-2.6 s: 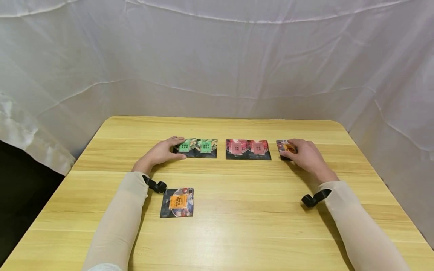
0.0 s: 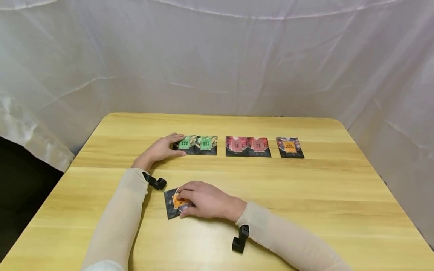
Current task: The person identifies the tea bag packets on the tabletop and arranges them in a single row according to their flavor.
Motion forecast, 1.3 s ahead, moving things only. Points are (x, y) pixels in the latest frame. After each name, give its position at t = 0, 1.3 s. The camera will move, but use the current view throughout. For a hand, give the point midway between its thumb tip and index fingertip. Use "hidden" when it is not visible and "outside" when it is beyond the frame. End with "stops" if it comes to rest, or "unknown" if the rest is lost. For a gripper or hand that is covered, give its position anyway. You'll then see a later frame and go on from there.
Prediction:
black tea bag packet with orange label: (181, 201) (226, 184)
right hand: (179, 206) (224, 190)

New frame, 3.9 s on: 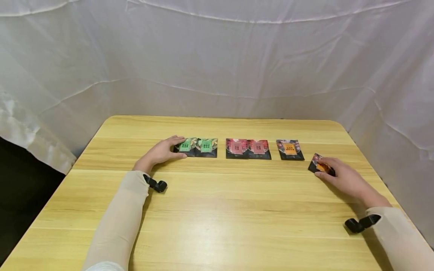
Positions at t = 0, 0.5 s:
black tea bag packet with orange label: (323, 167) (321, 156)
right hand: (318, 166) (314, 156)

